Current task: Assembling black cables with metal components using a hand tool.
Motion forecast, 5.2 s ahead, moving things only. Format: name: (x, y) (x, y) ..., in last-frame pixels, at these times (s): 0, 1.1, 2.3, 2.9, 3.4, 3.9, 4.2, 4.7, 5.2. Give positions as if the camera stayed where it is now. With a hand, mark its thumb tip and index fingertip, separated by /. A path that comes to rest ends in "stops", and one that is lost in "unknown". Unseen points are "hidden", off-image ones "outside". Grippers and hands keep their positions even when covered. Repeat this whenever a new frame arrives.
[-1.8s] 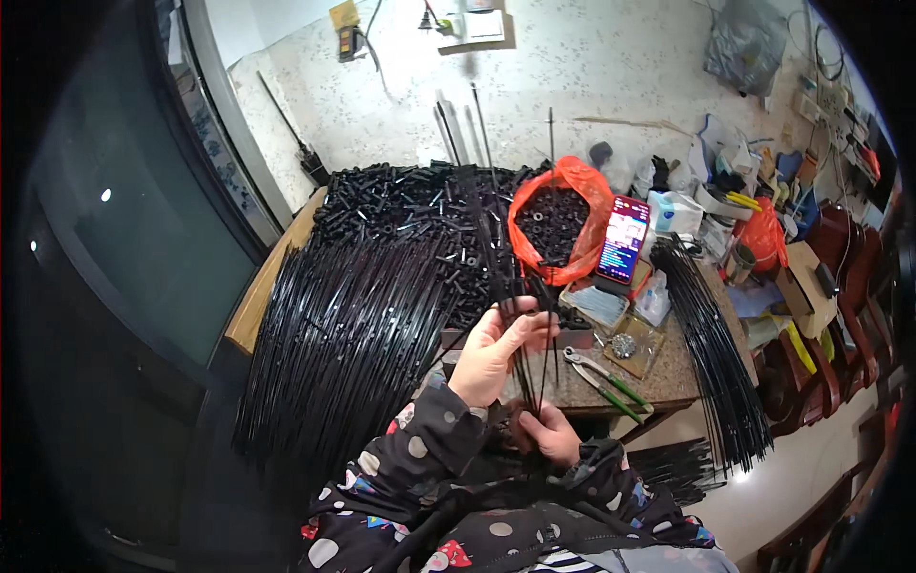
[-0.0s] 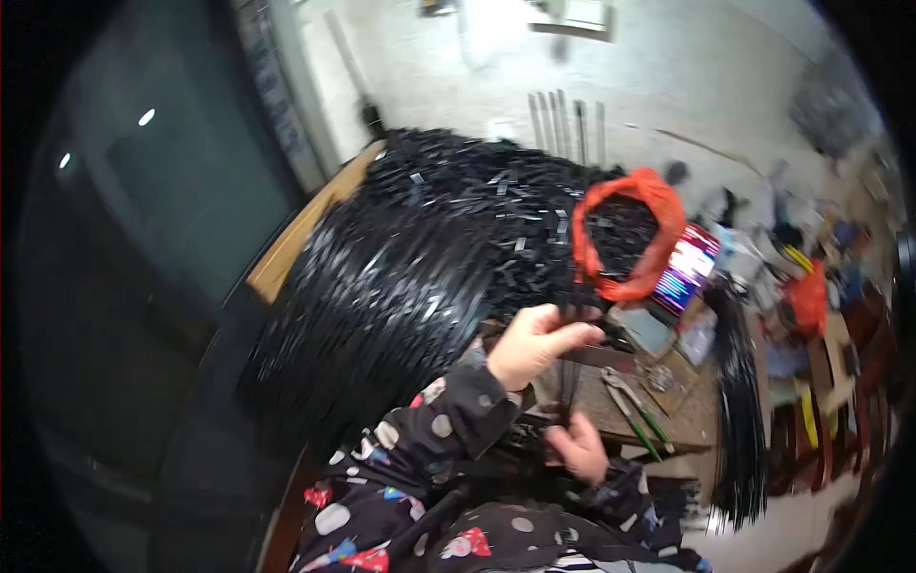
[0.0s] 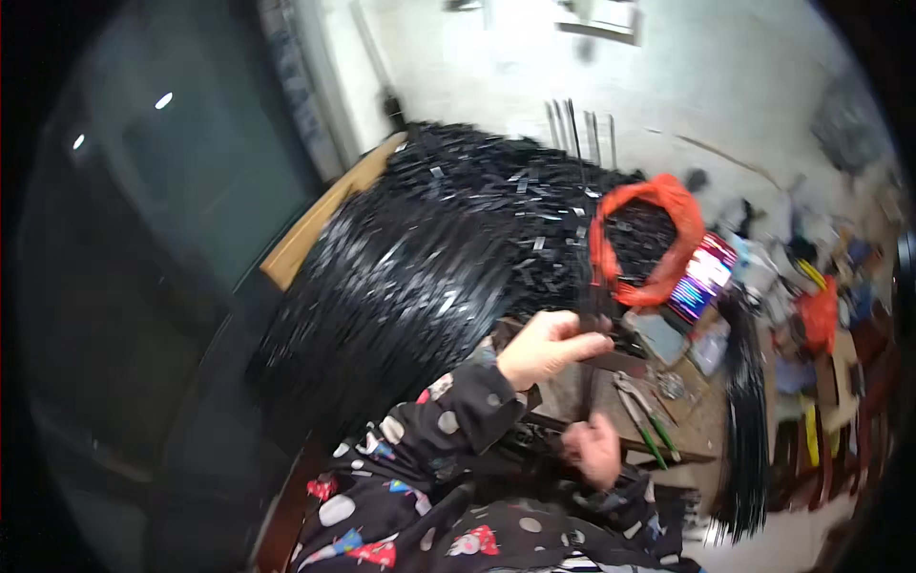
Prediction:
bundle of black ribs: (591, 312) (614, 315) (591, 362) (579, 384) (579, 388) (575, 389) (581, 385) (568, 405) (573, 392)
left hand: (610, 354)/(616, 347) (376, 212)/(381, 223) (582, 445)/(595, 430) (577, 450)/(589, 433) (569, 466)/(603, 445) (576, 455)/(593, 450) (563, 466)/(592, 452) (547, 467)/(572, 462) (562, 466)/(587, 454)
right hand: (585, 437)/(581, 424) (611, 408)/(600, 406) (638, 314)/(614, 327) (625, 438)/(602, 401) (656, 421)/(633, 381) (609, 401)/(571, 419) (618, 342)/(595, 335) (602, 363)/(577, 371) (612, 372)/(603, 369)

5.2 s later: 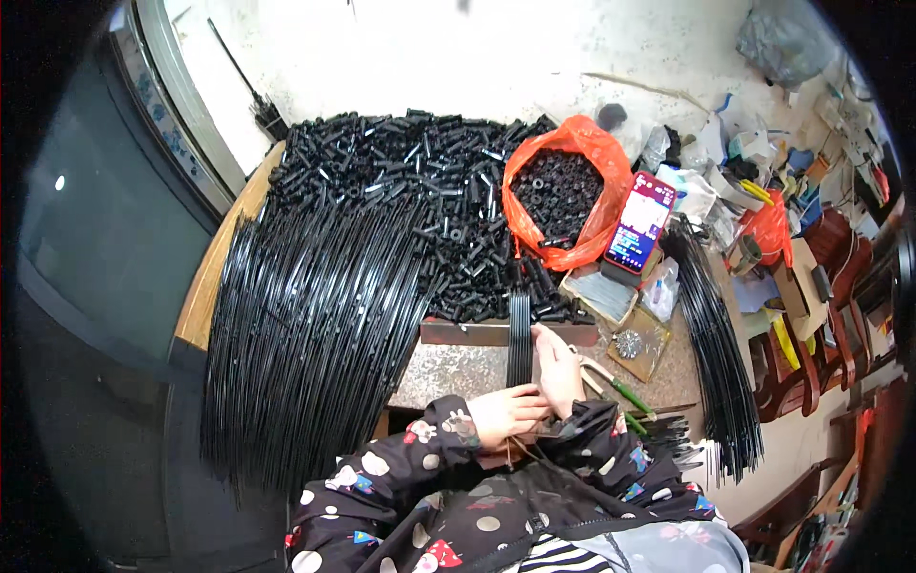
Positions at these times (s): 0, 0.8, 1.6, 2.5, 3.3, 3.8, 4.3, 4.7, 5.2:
bundle of black ribs: (520, 375) (515, 373) (519, 380) (531, 362) (526, 371) (509, 368) (514, 373) (510, 373) (508, 415)
thin metal wire: hidden hidden hidden hidden hidden (560, 390) (570, 401) (525, 418) hidden
left hand: (531, 451)/(554, 434) (534, 436)/(555, 412) (550, 432)/(564, 407) (545, 437)/(563, 420) (555, 421)/(570, 410) (558, 412)/(566, 395) (573, 425)/(580, 404) (573, 435)/(586, 398) (530, 453)/(535, 396)
right hand: (556, 346)/(546, 343) (528, 437)/(522, 424) (558, 424)/(533, 401) (605, 315)/(610, 314) (608, 306)/(610, 300) (600, 424)/(590, 405) (606, 430)/(590, 410) (577, 436)/(561, 413) (534, 472)/(522, 465)

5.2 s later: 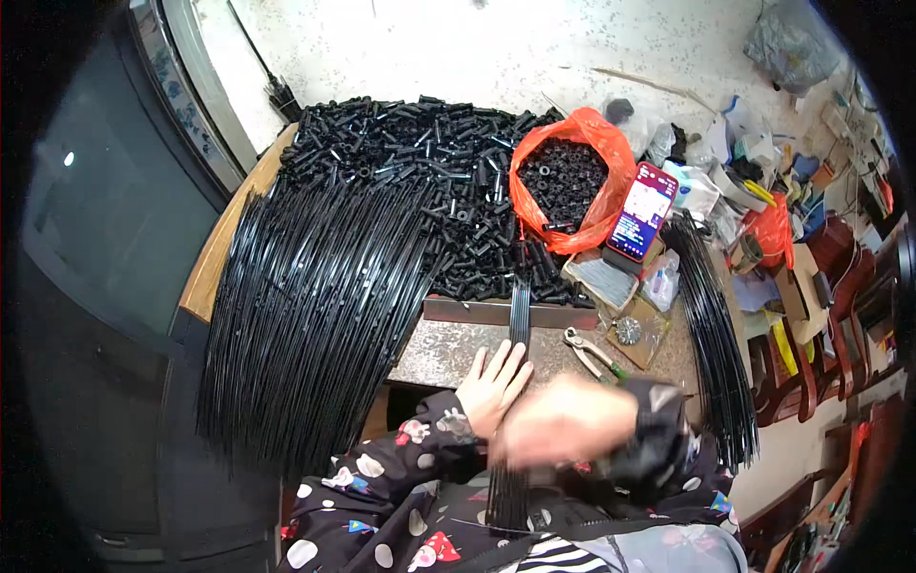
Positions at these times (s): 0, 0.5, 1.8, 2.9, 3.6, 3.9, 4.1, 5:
bundle of black ribs: (514, 394) (514, 393) (513, 414) stops
thin metal wire: hidden hidden (586, 264) (540, 310) (532, 299) (526, 304) (525, 304) (516, 302)
left hand: (532, 437)/(541, 380) (521, 457)/(534, 395) (523, 462)/(535, 401) (522, 464)/(533, 401) unknown
right hand: (539, 447)/(527, 440) (622, 297)/(624, 296) (584, 293)/(583, 288) (564, 331)/(557, 325) (557, 313)/(553, 306) (542, 317)/(537, 315) (542, 320)/(538, 319) (531, 315)/(522, 307)

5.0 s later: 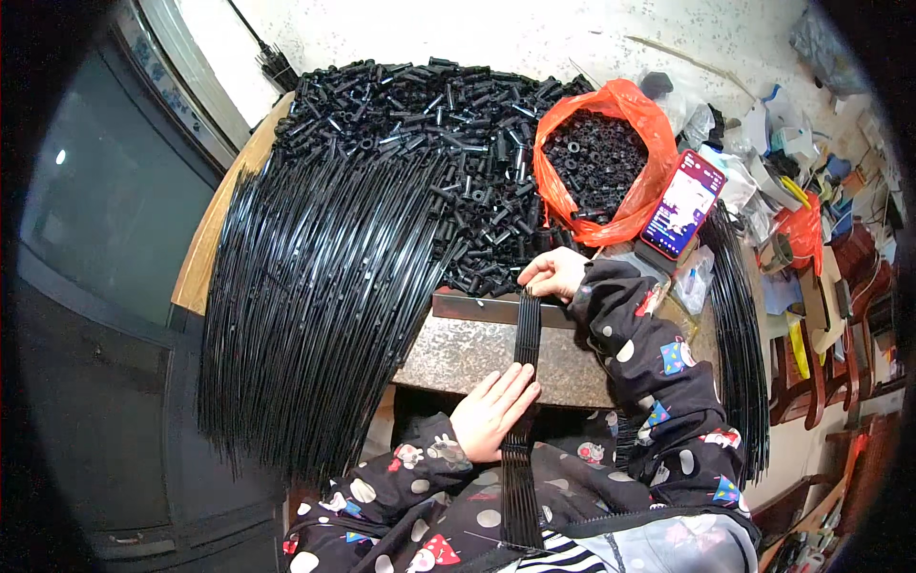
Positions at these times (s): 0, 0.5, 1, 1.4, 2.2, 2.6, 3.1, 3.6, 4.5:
bundle of black ribs: (520, 411) (512, 407) (509, 407) (520, 408) (519, 401) (527, 393) (542, 389) (540, 378) (538, 366)
thin metal wire: (515, 544) (520, 522) (496, 509) (534, 513) (513, 505) (550, 501) (591, 526) hidden hidden
left hand: (527, 456)/(541, 398) (523, 455)/(534, 396) (531, 456)/(536, 396) (532, 464)/(546, 398) (532, 459)/(539, 392) (538, 441)/(550, 384) (554, 439)/(571, 380) (547, 455)/(573, 388) (555, 267)/(557, 276)
right hand: (539, 305)/(530, 293) (524, 306)/(517, 298) (530, 308)/(527, 300) (573, 292)/(570, 286) (539, 343)/(558, 324) (553, 333)/(574, 325) (577, 326)/(588, 337) (584, 300)/(580, 301) (568, 305)/(562, 296)

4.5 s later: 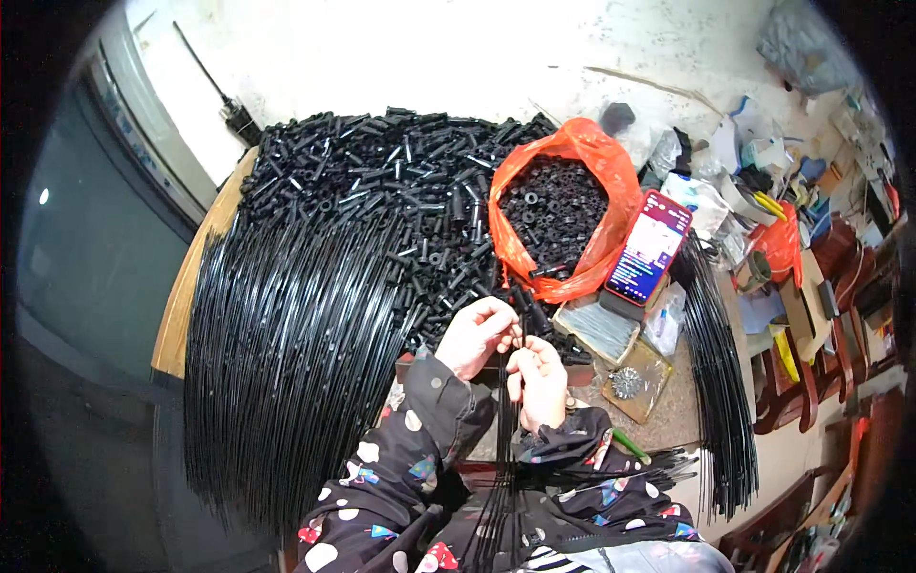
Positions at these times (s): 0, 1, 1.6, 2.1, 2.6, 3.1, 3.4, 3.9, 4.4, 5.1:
bundle of black ribs: (507, 423) (496, 434) (523, 423) (509, 401) (506, 406) (524, 385) (517, 384) (505, 411) (505, 422) (497, 423)
left hand: (519, 325)/(521, 333) (476, 428)/(494, 373) (531, 484)/(554, 459) (534, 462)/(546, 439) (539, 470)/(561, 445) (515, 482)/(524, 456) (507, 486)/(513, 461) (527, 479)/(546, 456) (511, 490)/(539, 464) (526, 475)/(540, 450)
right hand: (534, 362)/(527, 352) (520, 362)/(536, 336) (579, 343)/(571, 332) (510, 477)/(494, 444) (501, 426)/(493, 418) (452, 440)/(445, 433) (441, 444)/(438, 433) (472, 359)/(482, 347) (520, 503)/(488, 459) (527, 510)/(498, 487)

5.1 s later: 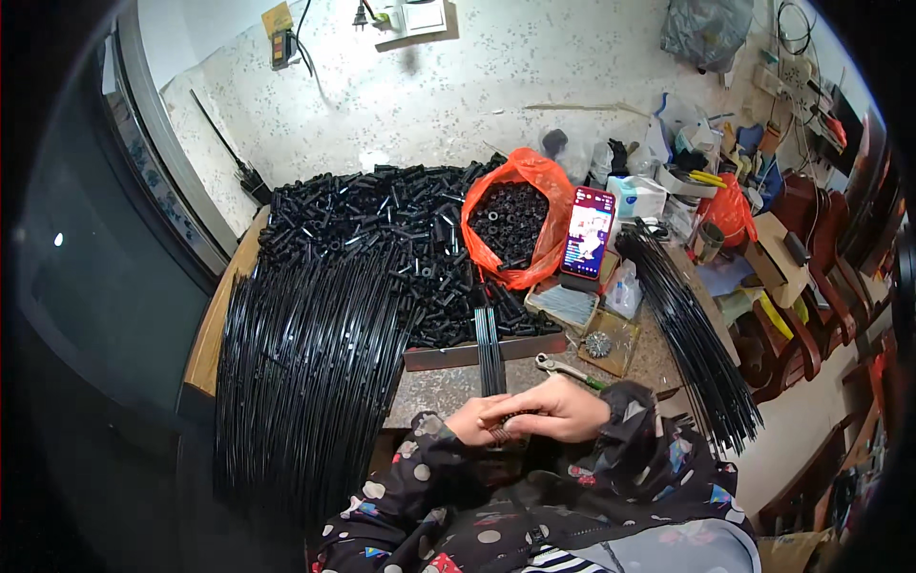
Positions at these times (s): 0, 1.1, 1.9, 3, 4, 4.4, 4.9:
bundle of black ribs: (494, 390) (485, 370) (491, 375) (496, 431) (500, 440) stops
thin metal wire: hidden (534, 331) (530, 392) hidden hidden (533, 553) (536, 550)
left hand: (530, 445)/(538, 423) (530, 396)/(538, 382) (548, 416)/(553, 395) (513, 479)/(513, 428) unknown
right hand: (526, 444)/(498, 426) (570, 346)/(561, 337) (573, 408)/(551, 393) (584, 331)/(586, 326) (552, 369)/(540, 361) (538, 371)/(528, 363) (536, 369)/(528, 362)

